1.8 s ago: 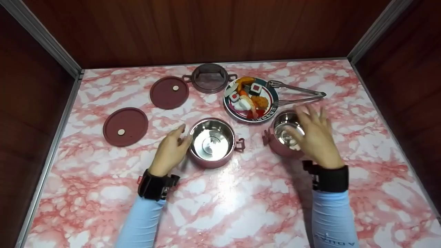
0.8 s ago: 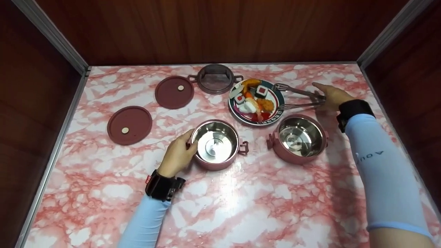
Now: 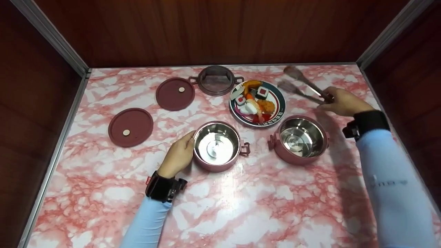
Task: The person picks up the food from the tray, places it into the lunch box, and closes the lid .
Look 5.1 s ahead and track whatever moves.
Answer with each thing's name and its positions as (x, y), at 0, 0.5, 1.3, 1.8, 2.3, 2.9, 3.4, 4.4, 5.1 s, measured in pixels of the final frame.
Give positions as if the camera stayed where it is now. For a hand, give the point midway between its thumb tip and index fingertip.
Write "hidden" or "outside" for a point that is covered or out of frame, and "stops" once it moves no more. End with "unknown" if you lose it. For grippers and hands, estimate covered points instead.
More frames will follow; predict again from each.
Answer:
metal tongs: (307, 88) (311, 98) (270, 114) (270, 114) (269, 114) (270, 116) (272, 117) (256, 136) (249, 144)
maroon steel-lined lunch box bowl: (216, 146) (216, 146) (219, 147) (224, 147) (228, 147) stops
shrimp sushi with red tail: (254, 107) (254, 107) (254, 107) (254, 107) (255, 106) (254, 107) (253, 103) (229, 124) (225, 140)
left hand: (198, 131) (199, 131) (201, 132) (208, 132) stops
right hand: (322, 103) (324, 113) (282, 128) (282, 130) (281, 129) (281, 126) (284, 125) (275, 143) (266, 146)

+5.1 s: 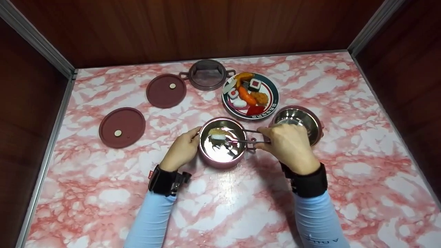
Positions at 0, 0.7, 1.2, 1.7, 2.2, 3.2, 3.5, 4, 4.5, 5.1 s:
metal tongs: (243, 137) (243, 136) (243, 135) (246, 132) (256, 106) (287, 98) (283, 97) (283, 102) (281, 101) (285, 99)
right hand: (261, 139) (262, 137) (261, 135) (261, 130) (272, 112) (301, 105) (298, 101) (298, 107) (296, 107) (302, 107)

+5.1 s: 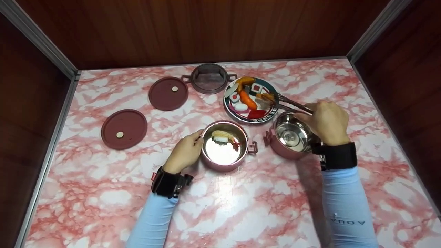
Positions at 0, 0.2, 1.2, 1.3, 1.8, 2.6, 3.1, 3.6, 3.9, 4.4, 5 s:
metal tongs: (286, 104) (292, 102) (279, 116) (276, 117) (268, 133) (252, 145) (250, 146) (245, 147) (246, 147) (246, 148) (274, 120)
fried chicken drumstick: (266, 96) (268, 92) (242, 93) (239, 97) (230, 121) (220, 142) (219, 144) stops
right hand: (302, 112) (306, 110) (295, 122) (293, 125) (284, 136) (267, 148) (265, 148) (261, 149) (261, 149) (261, 149) (292, 125)

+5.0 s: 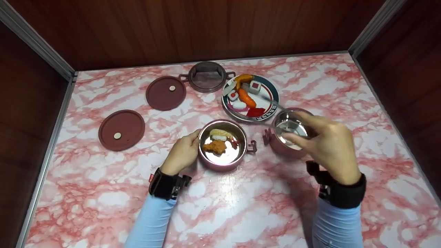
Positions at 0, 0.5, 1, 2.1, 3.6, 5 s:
metal tongs: (272, 118) (281, 106) (283, 109) (277, 98) (242, 82) (261, 128)
pale dumpling: (229, 88) (229, 88) (229, 88) (229, 88) (227, 89) (227, 118)
right hand: (291, 124) (302, 116) (297, 117) (294, 106) (261, 78) (280, 132)

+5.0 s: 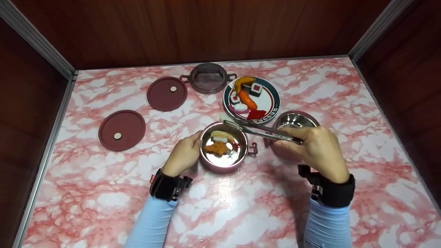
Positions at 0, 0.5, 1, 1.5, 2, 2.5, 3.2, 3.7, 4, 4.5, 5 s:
metal tongs: (263, 131) (255, 143) (250, 152) (245, 155) (250, 151) (259, 123) (267, 116) (254, 114) (255, 113) stops
pale dumpling: (229, 120) (218, 137) (214, 151) (214, 158) stops
right hand: (282, 135) (274, 146) (266, 154) (262, 158) (265, 152) (280, 129) (284, 123) (273, 120) (271, 120) (272, 122) (273, 123)

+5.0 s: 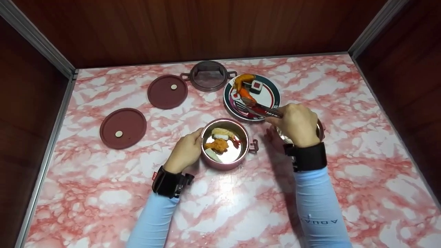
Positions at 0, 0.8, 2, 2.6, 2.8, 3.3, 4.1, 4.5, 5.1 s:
metal tongs: (259, 110) (261, 110) (275, 119) (268, 134) (267, 135) (260, 146) (252, 148) (252, 144) (270, 121)
pink and white sushi: (240, 105) (238, 101) (235, 106) (227, 126) (225, 129) (222, 146) (226, 153) stops
right hand: (274, 120) (277, 117) (297, 126) (289, 136) (287, 138) (280, 148) (272, 148) (273, 147) (291, 126)

